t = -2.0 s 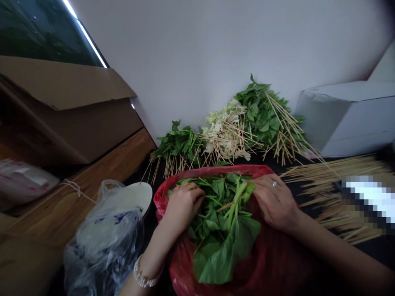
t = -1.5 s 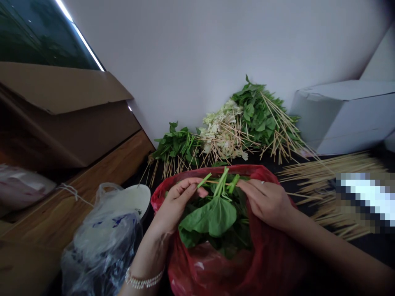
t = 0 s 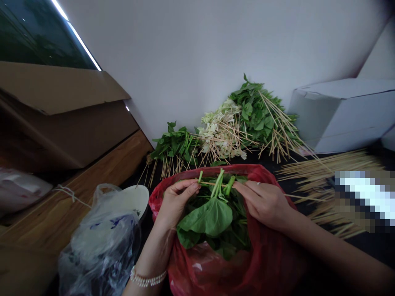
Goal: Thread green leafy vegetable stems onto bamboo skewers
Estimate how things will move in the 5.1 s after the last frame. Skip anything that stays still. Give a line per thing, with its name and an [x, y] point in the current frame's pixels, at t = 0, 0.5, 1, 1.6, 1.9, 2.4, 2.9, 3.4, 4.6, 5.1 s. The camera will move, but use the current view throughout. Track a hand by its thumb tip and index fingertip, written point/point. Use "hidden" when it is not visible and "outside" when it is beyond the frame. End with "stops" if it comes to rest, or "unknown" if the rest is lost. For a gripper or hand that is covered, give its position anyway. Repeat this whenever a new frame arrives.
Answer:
bamboo skewer loaded with leafy greens: [215, 201] [215, 202] [216, 204] [239, 234] [237, 232] [235, 231] [233, 231] [233, 231] [226, 236] [224, 234]
green stem with broad leaf: [197, 189] [201, 191] [208, 196] hidden hidden hidden hidden hidden hidden hidden
left hand: [201, 185]/[197, 182] [206, 187]/[202, 185] [210, 189]/[209, 186] [201, 203]/[206, 202] [199, 190]/[206, 186] [196, 187]/[198, 187] [197, 187]/[199, 183] [217, 190]/[221, 189] [239, 199]/[242, 201] [218, 186]/[222, 182]
right hand: [246, 191]/[234, 186] [245, 194]/[233, 187] [247, 192]/[234, 188] [254, 205]/[244, 202] [253, 203]/[243, 202] [252, 202]/[241, 202] [252, 201]/[239, 202] [250, 203]/[239, 203] [251, 212]/[239, 210] [250, 210]/[238, 209]

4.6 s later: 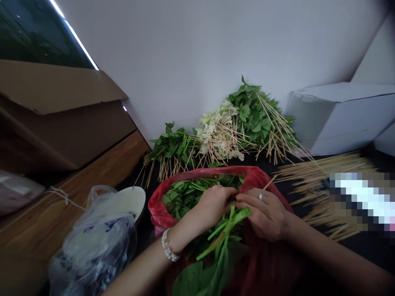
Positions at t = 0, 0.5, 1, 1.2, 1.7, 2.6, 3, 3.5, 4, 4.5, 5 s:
bamboo skewer loaded with leafy greens: [223, 238] [221, 236] [214, 209] [213, 208] [213, 208] [213, 209] [218, 226] [219, 239] stops
thin leafy green stem: hidden [207, 194] [195, 197] [197, 197] [197, 197] [201, 199] hidden hidden hidden hidden hidden
long leafy green stem: hidden hidden hidden hidden hidden hidden hidden hidden hidden [187, 171] [192, 211]
left hand: [236, 201]/[239, 203] [215, 188]/[219, 184] [193, 183]/[192, 178] [195, 186]/[194, 177] [200, 189]/[194, 186] [206, 193]/[202, 190] [182, 184]/[209, 195] [190, 202]/[196, 201] [183, 183]/[188, 180] [177, 175]/[178, 172] [206, 187]/[209, 192]
right hand: [248, 214]/[237, 213] [247, 212]/[235, 212] [242, 197]/[230, 191] [242, 196]/[231, 190] [243, 195]/[231, 189] [241, 197]/[231, 191] [245, 202]/[235, 202] [247, 210]/[236, 211] stops

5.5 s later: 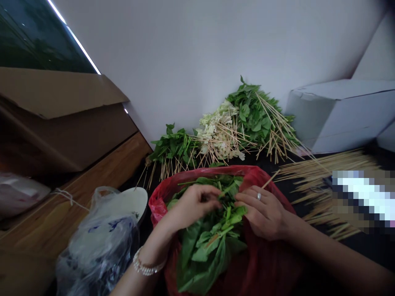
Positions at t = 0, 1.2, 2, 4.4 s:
bamboo skewer loaded with leafy greens: [220, 236] [216, 206] [215, 208] [176, 147]
long leafy green stem: [197, 218] [193, 198] [198, 201] hidden
left hand: [219, 205]/[225, 201] [200, 186]/[198, 184] [205, 189]/[201, 189] unknown
right hand: [247, 212]/[237, 211] [244, 194]/[233, 188] [243, 196]/[232, 190] [206, 145]/[207, 140]

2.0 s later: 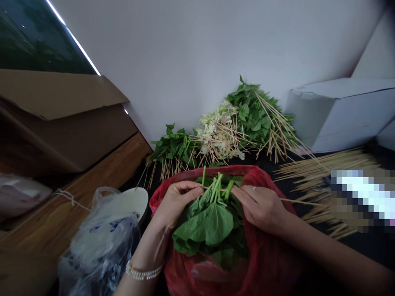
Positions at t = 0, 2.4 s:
bamboo skewer loaded with leafy greens: [215, 207] [176, 147]
right hand: [243, 195]/[232, 190] [205, 145]/[207, 140]

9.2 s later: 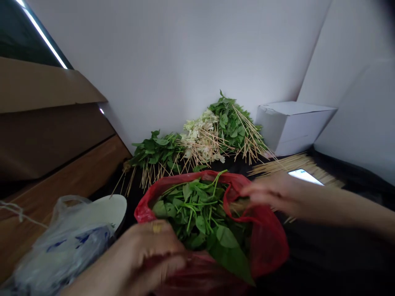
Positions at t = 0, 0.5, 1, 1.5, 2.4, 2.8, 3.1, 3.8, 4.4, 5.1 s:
bamboo skewer: [258, 180] [241, 154] [238, 160] [233, 176] [235, 177] [234, 180] [226, 182] [235, 149] [229, 163] [230, 172]
curved leafy green stem: hidden hidden [194, 195] [185, 196] [188, 196] [190, 196] [197, 197] [229, 174] [227, 187] [221, 193]
left hand: [185, 251]/[177, 265] [223, 175]/[224, 171] [192, 175]/[192, 171] [181, 180]/[179, 177] [183, 180]/[181, 177] [184, 181]/[182, 180] [192, 180]/[191, 181] [188, 201]/[192, 199] [185, 188]/[178, 186] [178, 183]/[175, 179]
right hand: [250, 196]/[247, 203] [223, 147]/[219, 150] [222, 158]/[214, 162] [222, 176]/[208, 178] [224, 180]/[212, 181] [224, 185]/[213, 188] [216, 187]/[207, 187] [231, 149]/[226, 155] [227, 165]/[223, 175] [229, 173]/[221, 183]

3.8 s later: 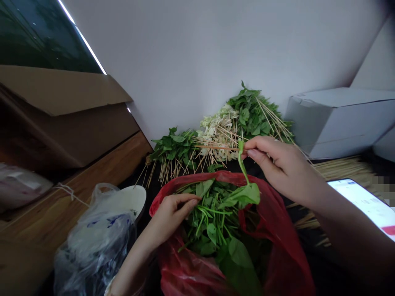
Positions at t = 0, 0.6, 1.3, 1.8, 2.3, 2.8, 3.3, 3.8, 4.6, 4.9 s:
bamboo skewer: [256, 153] [248, 168] [248, 177] [247, 181] [244, 188] [239, 171] [260, 144] [259, 146] [256, 147] [255, 148]
curved leafy green stem: [247, 181] [243, 195] [235, 200] [232, 201] [225, 205] [229, 197] [252, 172] [250, 172] [248, 174] [247, 175]
straight leafy green stem: hidden [190, 211] [188, 204] [184, 204] [185, 205] [204, 203] [228, 169] [225, 170] [223, 171] [222, 172]
left hand: [200, 203]/[204, 201] [197, 189]/[190, 186] [189, 184]/[188, 178] [188, 184]/[185, 178] [191, 185]/[189, 180] [201, 189]/[203, 183] [219, 236]/[237, 238] [205, 197]/[200, 181] [211, 219]/[216, 226] [209, 214]/[215, 219]
right hand: [251, 152]/[245, 159] [245, 170]/[240, 181] [247, 179]/[237, 189] [245, 184]/[229, 188] [238, 191]/[221, 190] [242, 174]/[226, 179] [262, 146]/[252, 153] [258, 147]/[250, 154] stops

